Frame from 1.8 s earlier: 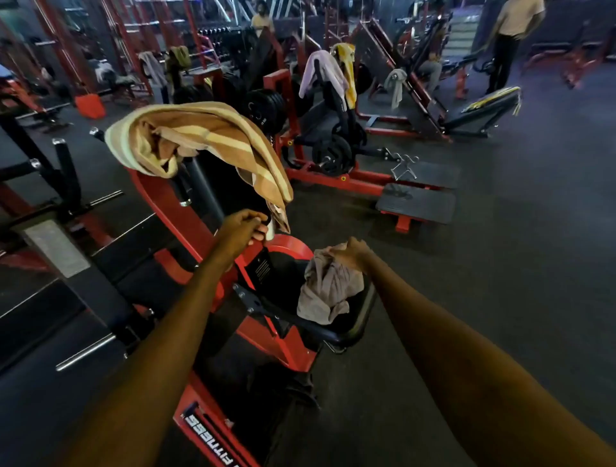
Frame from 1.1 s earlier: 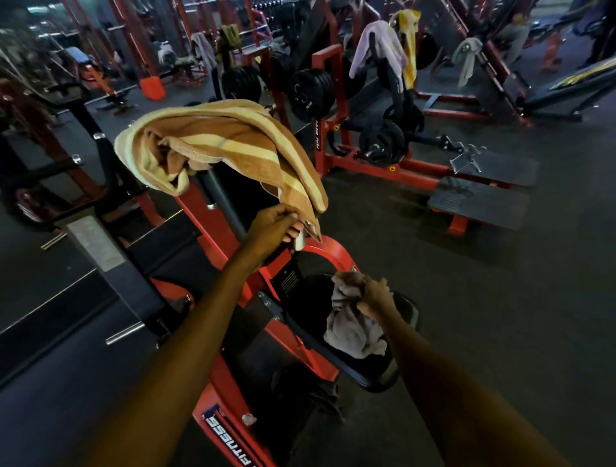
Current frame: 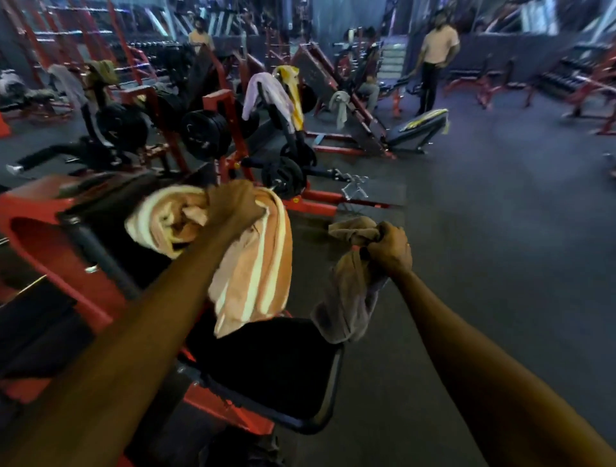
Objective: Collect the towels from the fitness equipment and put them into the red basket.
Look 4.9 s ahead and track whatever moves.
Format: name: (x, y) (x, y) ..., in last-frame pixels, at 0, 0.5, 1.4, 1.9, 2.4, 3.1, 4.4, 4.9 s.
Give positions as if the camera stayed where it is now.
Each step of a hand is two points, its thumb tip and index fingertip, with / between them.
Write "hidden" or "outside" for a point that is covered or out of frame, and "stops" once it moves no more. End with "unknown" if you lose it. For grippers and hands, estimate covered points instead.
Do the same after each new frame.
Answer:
tan and cream striped towel: (241, 241) (412, 247) (581, 203) (611, 187) outside outside outside outside
gray-brown towel: (350, 279) (500, 274) outside outside outside outside outside outside
left hand: (265, 206)/(244, 192) (427, 207)/(412, 205) (601, 166)/(582, 168) outside outside outside outside outside
right hand: (367, 249)/(372, 239) (535, 250)/(543, 248) outside outside outside outside outside outside

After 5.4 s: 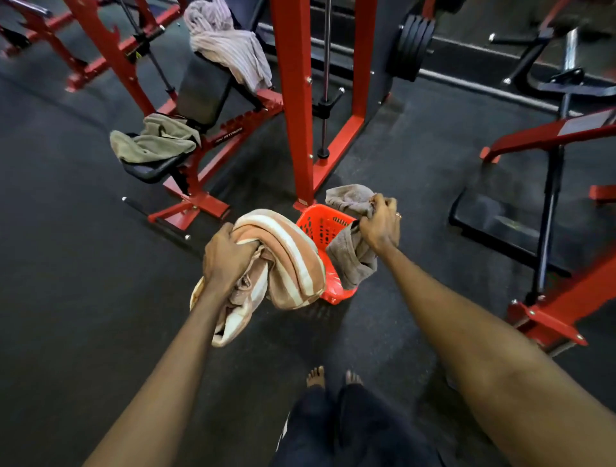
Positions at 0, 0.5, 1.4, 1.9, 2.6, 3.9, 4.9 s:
tan and cream striped towel: (271, 265) (293, 256) (324, 259) stops
gray-brown towel: (351, 239) (343, 226) hidden hidden hidden hidden hidden
pale green towel with black trim: (157, 141) (157, 141) (157, 141) (157, 141) (157, 141) (155, 136) (208, 81)
left hand: (255, 240)/(246, 241) (302, 189)/(294, 187) (280, 200)/(283, 200) (145, 109)/(149, 113) (42, 84)/(47, 83) (105, 105)/(108, 103) (160, 10)/(164, 13)
right hand: (369, 219)/(370, 208) (354, 214)/(349, 215) (333, 182)/(331, 185) (212, 104)/(209, 107) (123, 77)/(124, 83) (136, 148)/(147, 129) (194, 58)/(213, 70)

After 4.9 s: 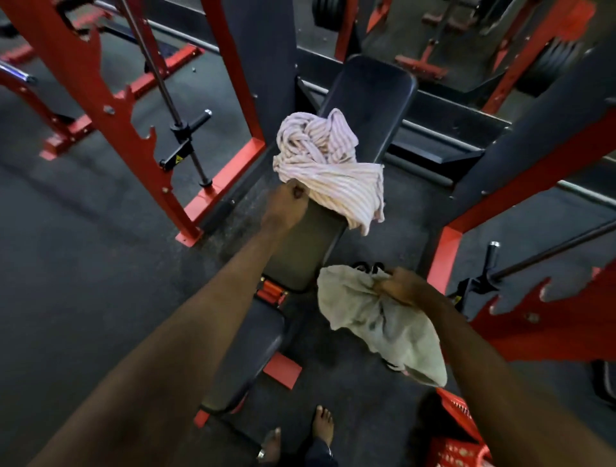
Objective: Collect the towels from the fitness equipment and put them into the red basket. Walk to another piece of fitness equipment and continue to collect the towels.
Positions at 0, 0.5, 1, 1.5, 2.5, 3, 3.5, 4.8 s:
pale green towel with black trim: (383, 318) (393, 280) (390, 262) (395, 275) outside outside outside hidden
lilac and white thin-striped towel: (329, 168) (329, 168) (327, 170) (334, 255) outside outside outside hidden
left hand: (306, 197)/(307, 197) (354, 204)/(337, 177) (351, 202)/(338, 181) (356, 239)/(343, 241) outside outside outside unknown
right hand: (366, 283)/(379, 282) (398, 259)/(408, 258) (395, 244)/(405, 242) (402, 254)/(415, 249) outside outside outside unknown

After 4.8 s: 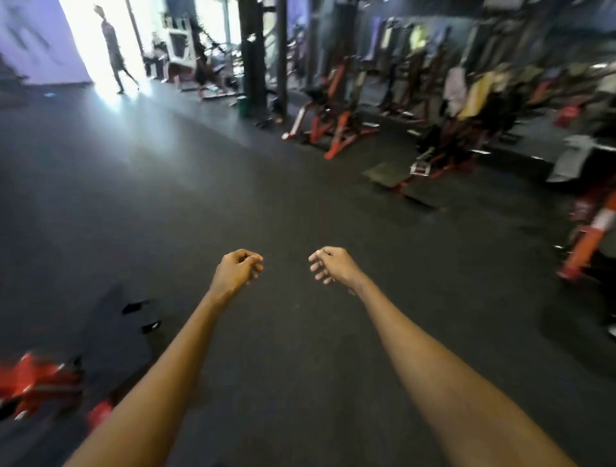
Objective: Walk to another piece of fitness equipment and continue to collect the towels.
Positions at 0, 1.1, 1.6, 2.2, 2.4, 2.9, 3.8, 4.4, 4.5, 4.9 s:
left hand: (257, 258)/(267, 259) (410, 160)/(417, 163) (410, 148)/(415, 151) (404, 125)/(409, 126) (401, 116)/(405, 118) (396, 105)/(400, 105) (376, 88)/(379, 89) (374, 85)/(375, 85) stops
right hand: (326, 252)/(318, 260) (468, 181)/(457, 183) (457, 159)/(450, 161) (445, 128)/(438, 133) (438, 117)/(432, 122) (427, 106)/(422, 111) (402, 91)/(398, 94) (397, 89)/(393, 92) stops

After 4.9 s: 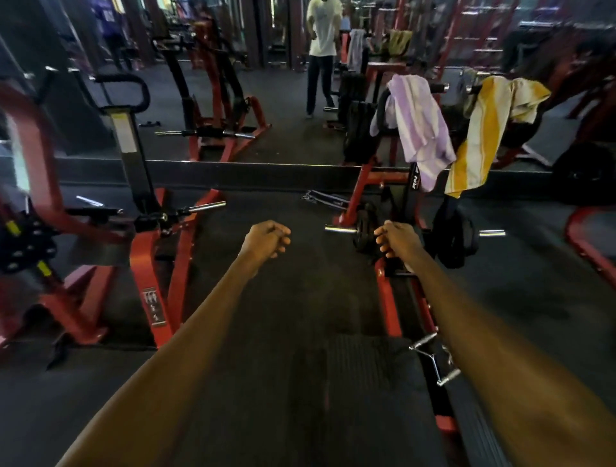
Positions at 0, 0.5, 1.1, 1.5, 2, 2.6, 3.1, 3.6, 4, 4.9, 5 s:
pink and cream wide-striped towel: (420, 127) (420, 127) (420, 127) (420, 127) (412, 119) (459, 118) (495, 197) (507, 203) (507, 213) (474, 279) (467, 293)
yellow and white striped towel: (486, 127) (486, 127) (486, 127) (486, 127) (486, 127) (486, 127) (486, 127) (493, 114) (502, 109) (496, 202) (495, 221)
left hand: (279, 231)/(289, 233) (302, 168)/(309, 170) (346, 122)/(352, 124) (369, 108)/(374, 110) (376, 101)/(380, 105) (405, 107)/(408, 108) (463, 109)/(462, 113) (491, 114)/(473, 113) (509, 95)/(511, 100) unknown
right hand: (387, 223)/(377, 236) (386, 174)/(376, 184) (408, 131)/(399, 135) (417, 108)/(418, 120) (398, 91)/(426, 94) (477, 78)/(491, 84) (511, 133)/(519, 137) (536, 147)/(550, 154) (535, 155)/(547, 163) unknown

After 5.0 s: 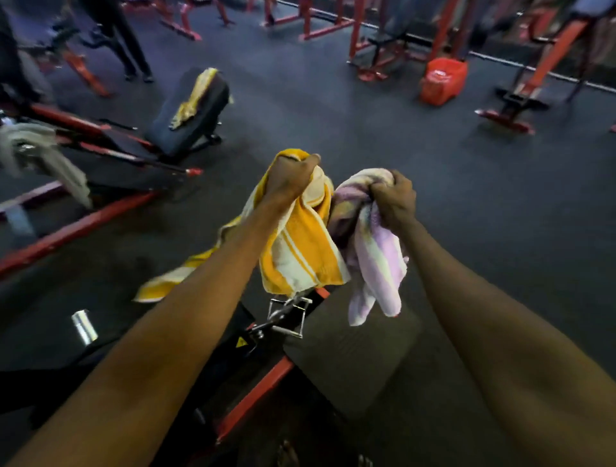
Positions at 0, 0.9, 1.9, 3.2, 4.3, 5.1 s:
pink and cream wide-striped towel: (371, 241) (593, 269) (564, 148) (519, 55) (484, 26) (470, 13)
yellow and white striped towel: (294, 231) (516, 235) (517, 137) (487, 51) (460, 20) (457, 3)
left hand: (319, 155)/(312, 172) (564, 172)/(536, 180) (533, 89)/(526, 97) (496, 22)/(491, 29) outside/(464, 4) outside
right hand: (376, 188)/(376, 179) outside (591, 106)/(589, 104) (533, 29)/(533, 30) (493, 5)/(494, 5) outside

